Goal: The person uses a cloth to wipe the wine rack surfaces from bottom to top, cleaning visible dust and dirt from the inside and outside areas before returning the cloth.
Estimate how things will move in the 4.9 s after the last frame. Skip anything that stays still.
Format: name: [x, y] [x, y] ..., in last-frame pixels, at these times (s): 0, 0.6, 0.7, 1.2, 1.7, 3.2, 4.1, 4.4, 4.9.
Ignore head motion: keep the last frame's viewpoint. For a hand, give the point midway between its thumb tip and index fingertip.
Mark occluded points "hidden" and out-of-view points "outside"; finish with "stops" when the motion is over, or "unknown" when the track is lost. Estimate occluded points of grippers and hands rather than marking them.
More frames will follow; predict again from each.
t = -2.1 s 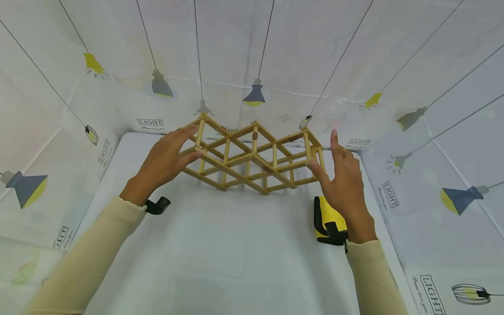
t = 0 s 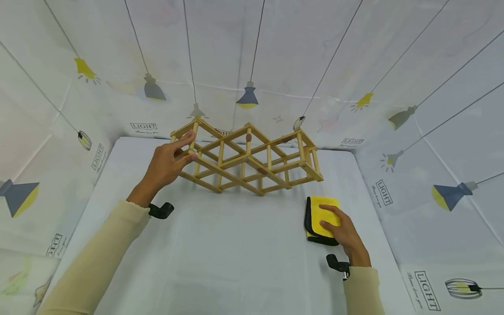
yellow cloth with black trim: [323, 220] [324, 207] [319, 201] [319, 199] [314, 188] [291, 193] [277, 198] [271, 198] [258, 188]
right hand: [324, 212] [323, 197] [318, 192] [319, 185] [315, 178] [296, 181] [283, 184] [273, 185] [260, 175]

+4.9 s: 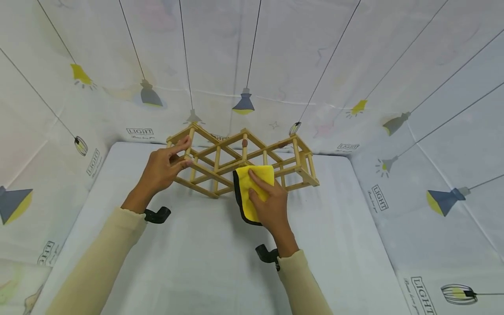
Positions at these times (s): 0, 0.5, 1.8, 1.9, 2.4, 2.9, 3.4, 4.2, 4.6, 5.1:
yellow cloth with black trim: [254, 193] [254, 210] [265, 200] [270, 206] [243, 192] [232, 197] [228, 200] [233, 189] [220, 199] [219, 201]
left hand: [199, 152] [200, 152] [200, 152] [200, 152] [200, 152] [200, 152] [199, 150] [204, 140] stops
right hand: [256, 180] [257, 198] [268, 186] [270, 191] [245, 181] [235, 183] [231, 184] [237, 177] [226, 183] [223, 186]

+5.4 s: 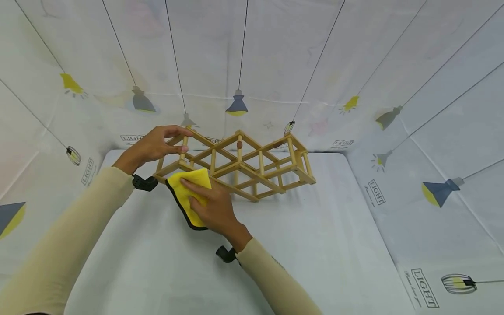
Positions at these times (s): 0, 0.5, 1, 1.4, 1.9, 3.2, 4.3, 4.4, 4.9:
yellow cloth with black trim: [191, 197] [206, 203] [198, 196] [196, 200] [209, 216] [170, 202] [174, 200] [183, 204] [162, 197]
right hand: [195, 188] [208, 191] [202, 185] [201, 188] [211, 200] [171, 188] [176, 189] [185, 193] [164, 187]

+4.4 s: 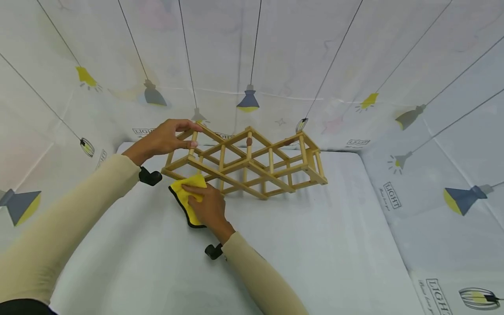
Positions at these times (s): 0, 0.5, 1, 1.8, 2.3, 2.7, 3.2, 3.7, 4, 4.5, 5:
yellow cloth with black trim: [191, 199] [170, 192] [198, 209] [209, 202] [223, 203] [227, 207] [255, 215] [250, 208] [264, 201] [263, 205] [267, 207]
right hand: [193, 189] [173, 182] [201, 195] [212, 187] [229, 188] [233, 192] [259, 198] [259, 192] [270, 188] [269, 191] [272, 193]

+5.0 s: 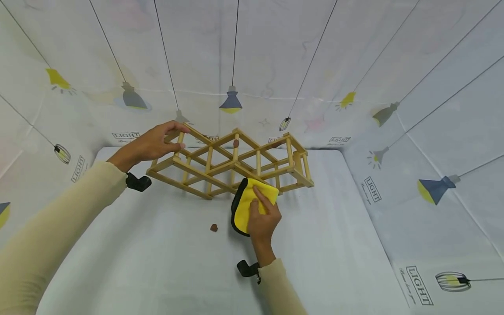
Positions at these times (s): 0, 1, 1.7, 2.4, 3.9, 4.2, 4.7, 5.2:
yellow cloth with black trim: [254, 207] [277, 210] [284, 216] hidden [278, 213] [266, 220] [255, 216] [255, 215]
right hand: [258, 193] [284, 196] [293, 202] unknown

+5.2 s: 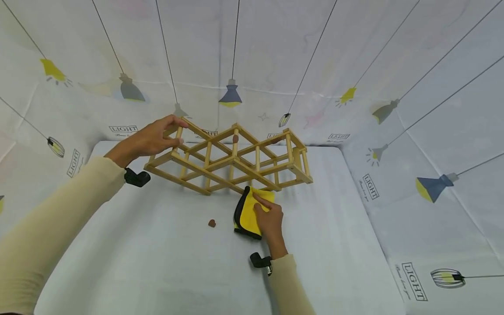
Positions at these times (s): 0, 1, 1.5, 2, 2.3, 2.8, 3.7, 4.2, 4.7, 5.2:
yellow cloth with black trim: [254, 212] [225, 208] [213, 198] [208, 201] [217, 205] [205, 207] [195, 208] [201, 208] [186, 204] [206, 211]
right hand: [263, 197] [229, 193] [216, 183] [213, 185] [221, 188] [208, 193] [197, 194] [206, 193] [192, 191] [213, 194]

